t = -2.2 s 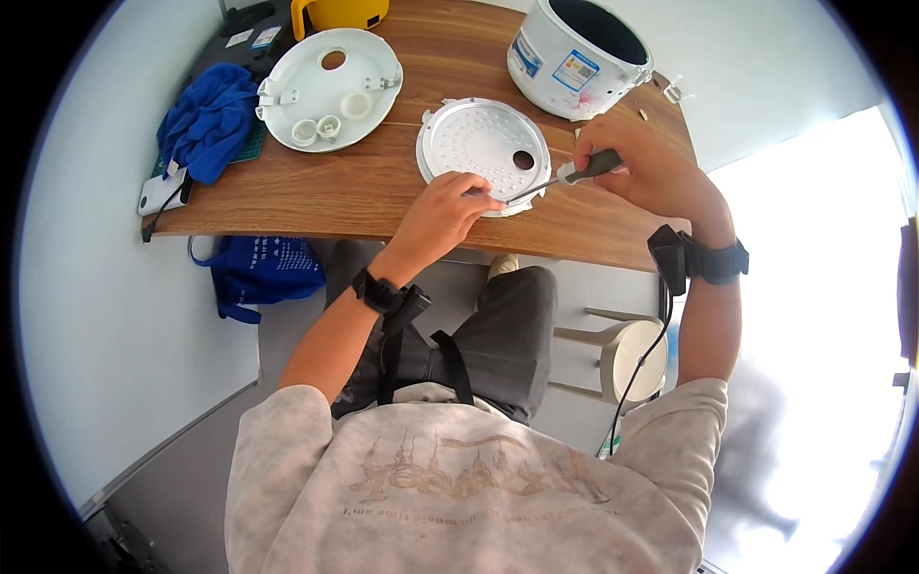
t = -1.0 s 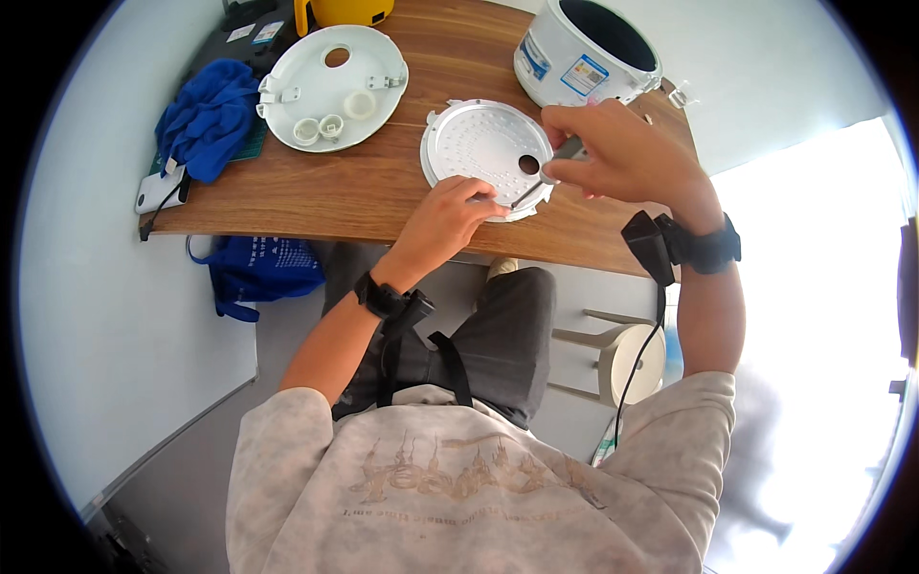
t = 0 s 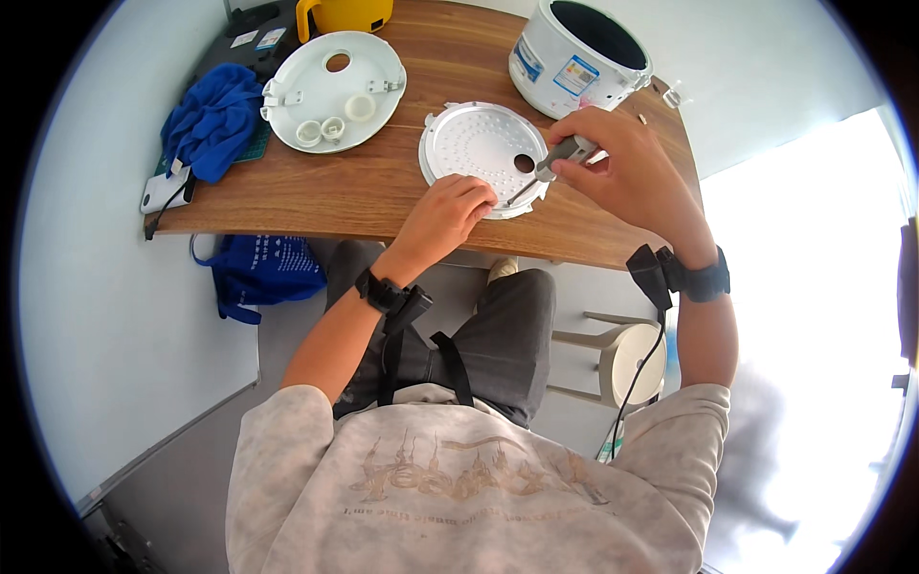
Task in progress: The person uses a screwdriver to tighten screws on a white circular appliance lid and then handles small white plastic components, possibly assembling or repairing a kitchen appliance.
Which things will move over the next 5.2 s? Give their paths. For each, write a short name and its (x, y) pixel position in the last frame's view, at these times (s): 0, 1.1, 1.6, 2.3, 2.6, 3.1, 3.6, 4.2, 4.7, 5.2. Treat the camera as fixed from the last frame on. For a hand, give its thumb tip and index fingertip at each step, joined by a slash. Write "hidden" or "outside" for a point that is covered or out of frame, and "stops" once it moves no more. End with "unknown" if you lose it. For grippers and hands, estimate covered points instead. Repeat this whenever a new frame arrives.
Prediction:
grey-handled screwdriver: (549, 168) (564, 173) (590, 190) (590, 220) (587, 223) (585, 220) (568, 201) (551, 193) (548, 176) (552, 169)
right hand: (562, 165)/(560, 144) (569, 153)/(586, 156) (616, 192)/(621, 189) (616, 236)/(621, 221) (611, 236)/(618, 222) (608, 234)/(609, 219) (581, 210)/(582, 178) (553, 204)/(542, 173) (556, 180)/(539, 143) (543, 177)/(546, 142)

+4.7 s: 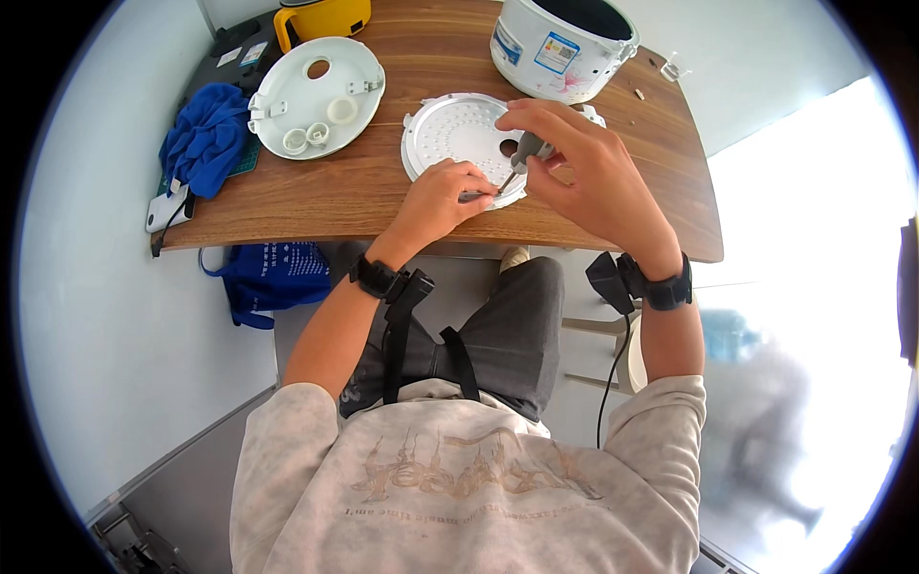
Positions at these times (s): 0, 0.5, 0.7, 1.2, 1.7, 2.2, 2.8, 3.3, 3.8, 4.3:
grey-handled screwdriver: (523, 156) (527, 149) (528, 140) (518, 146) (513, 157) (513, 148) (521, 140) (545, 135) (528, 136) (523, 148)
right hand: (534, 160)/(508, 124) (520, 158)/(518, 122) (514, 148)/(523, 111) (502, 156)/(522, 121) (491, 143)/(526, 124) (519, 142)/(506, 101) (518, 117)/(534, 92) (545, 103)/(573, 87) (530, 114)/(545, 83) (507, 117)/(546, 103)

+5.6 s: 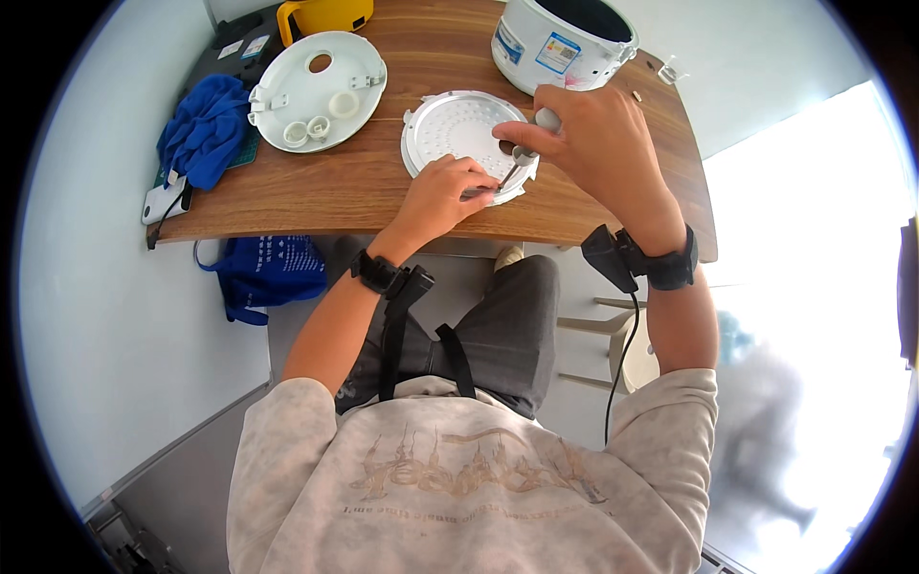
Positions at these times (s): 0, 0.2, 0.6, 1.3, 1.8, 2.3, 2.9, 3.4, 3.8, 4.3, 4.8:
grey-handled screwdriver: (526, 152) (527, 150) (541, 146) (547, 144) (551, 144) (554, 144) (550, 147) (538, 152) (538, 147) stops
right hand: (505, 130)/(547, 118) (510, 121)/(551, 123) (534, 107)/(562, 117) (555, 118)/(549, 96) (555, 107)/(571, 109) (563, 101)/(581, 111) (556, 105)/(576, 118) (541, 128)/(556, 113) (561, 140)/(550, 102) (541, 135)/(555, 113) (527, 134)/(550, 121)

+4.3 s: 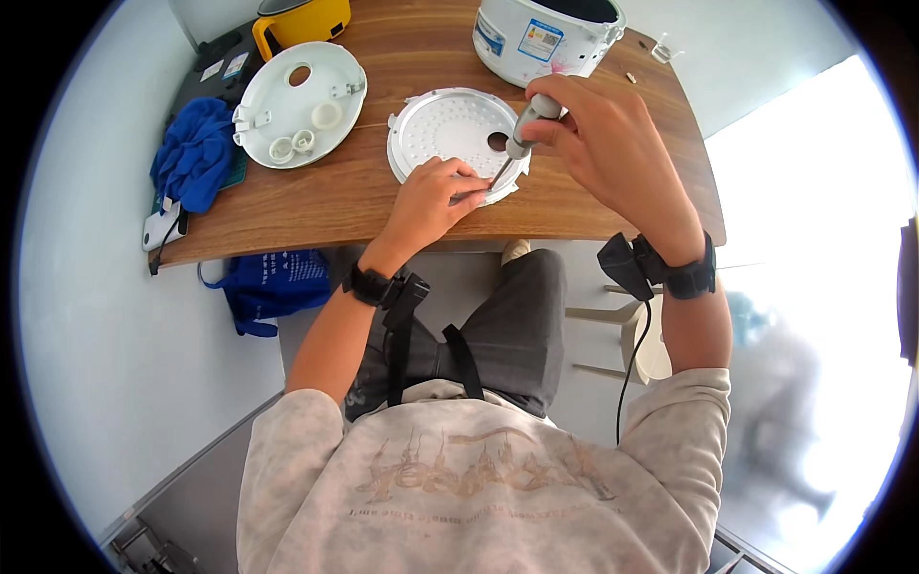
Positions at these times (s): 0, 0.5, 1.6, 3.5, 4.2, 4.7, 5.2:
white dimpled inner lid: (457, 143) (458, 142) (457, 143) (454, 170) (442, 173) (447, 164) (445, 158)
grey-handled screwdriver: (523, 141) (516, 142) (525, 146) (588, 185) (584, 171) stops
left hand: (480, 197)/(484, 184) (483, 196)/(487, 183) (480, 197)/(481, 185) (442, 229)/(446, 223) (375, 172)/(366, 164) (376, 178)/(372, 156) (374, 182)/(364, 150)
right hand: (524, 129)/(537, 104) (509, 130)/(534, 113) (551, 142)/(529, 115) (595, 205)/(609, 201) (538, 186)/(545, 173) (515, 185)/(513, 155) (515, 184)/(515, 152)

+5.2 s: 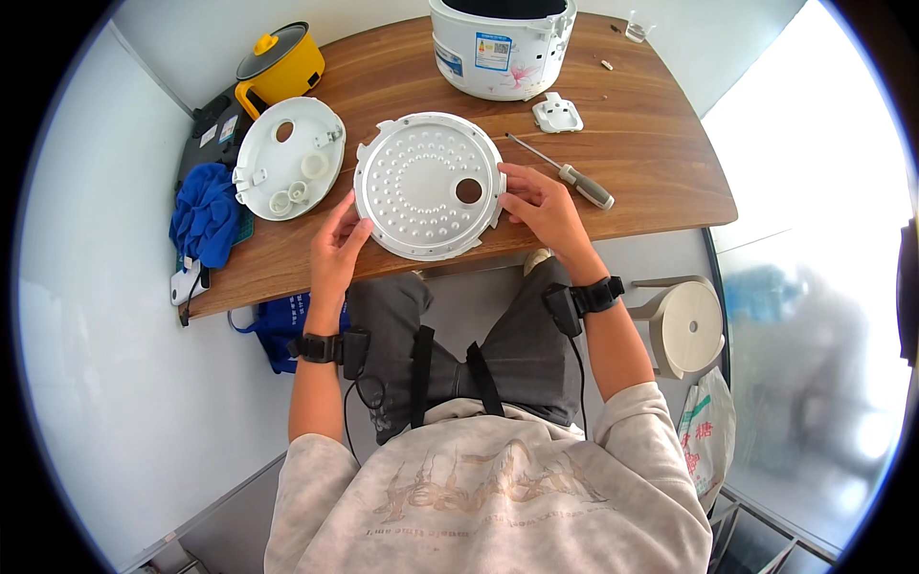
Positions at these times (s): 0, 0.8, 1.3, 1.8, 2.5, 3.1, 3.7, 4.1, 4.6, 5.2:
left hand: (368, 220)/(355, 191) (372, 225)/(356, 194) (377, 228)/(356, 195) (377, 227)/(353, 195) (381, 227)/(362, 194) (391, 235)/(362, 194) stops

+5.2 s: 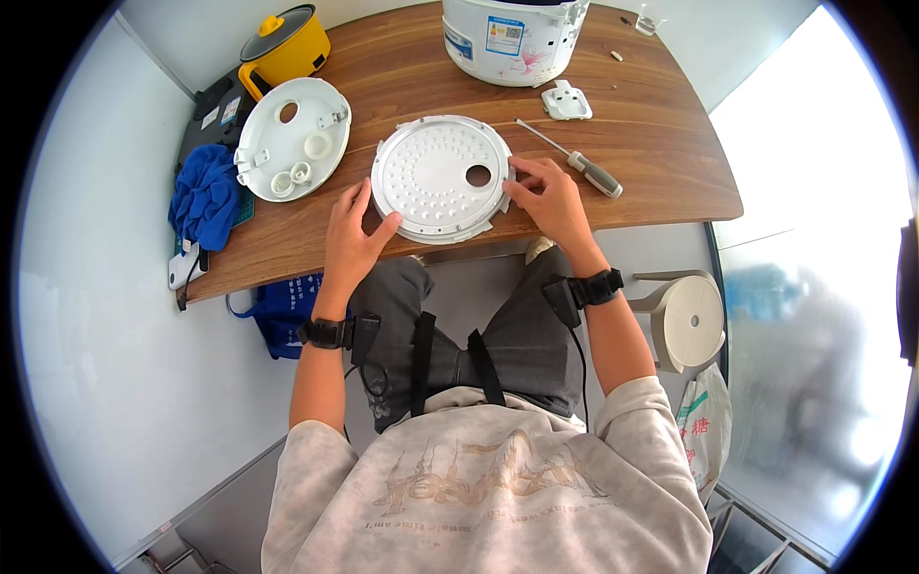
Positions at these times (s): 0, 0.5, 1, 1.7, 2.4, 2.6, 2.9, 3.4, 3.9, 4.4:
white dimpled inner lid: (441, 178) (441, 176) (442, 175) (445, 167) (445, 147) stops
grey-handled screwdriver: (576, 161) (576, 161) (576, 161) (576, 161) (574, 159) (578, 147) (565, 147) (518, 153) (514, 150) (505, 150)
left hand: (399, 216)/(368, 183) (431, 230)/(427, 212) (450, 230)/(452, 221) (452, 219)/(456, 212) (462, 192)/(462, 189) (463, 192)/(462, 185) (462, 192)/(466, 173) (465, 191)/(466, 183) stops
right hand: (504, 184)/(510, 162) (506, 186)/(509, 162) (505, 188)/(508, 162) (509, 186)/(510, 159) (592, 182)/(602, 167) (595, 168)/(608, 155) (587, 150)/(607, 123) (538, 147)/(545, 122) (530, 145)/(535, 117) (524, 145)/(520, 115)

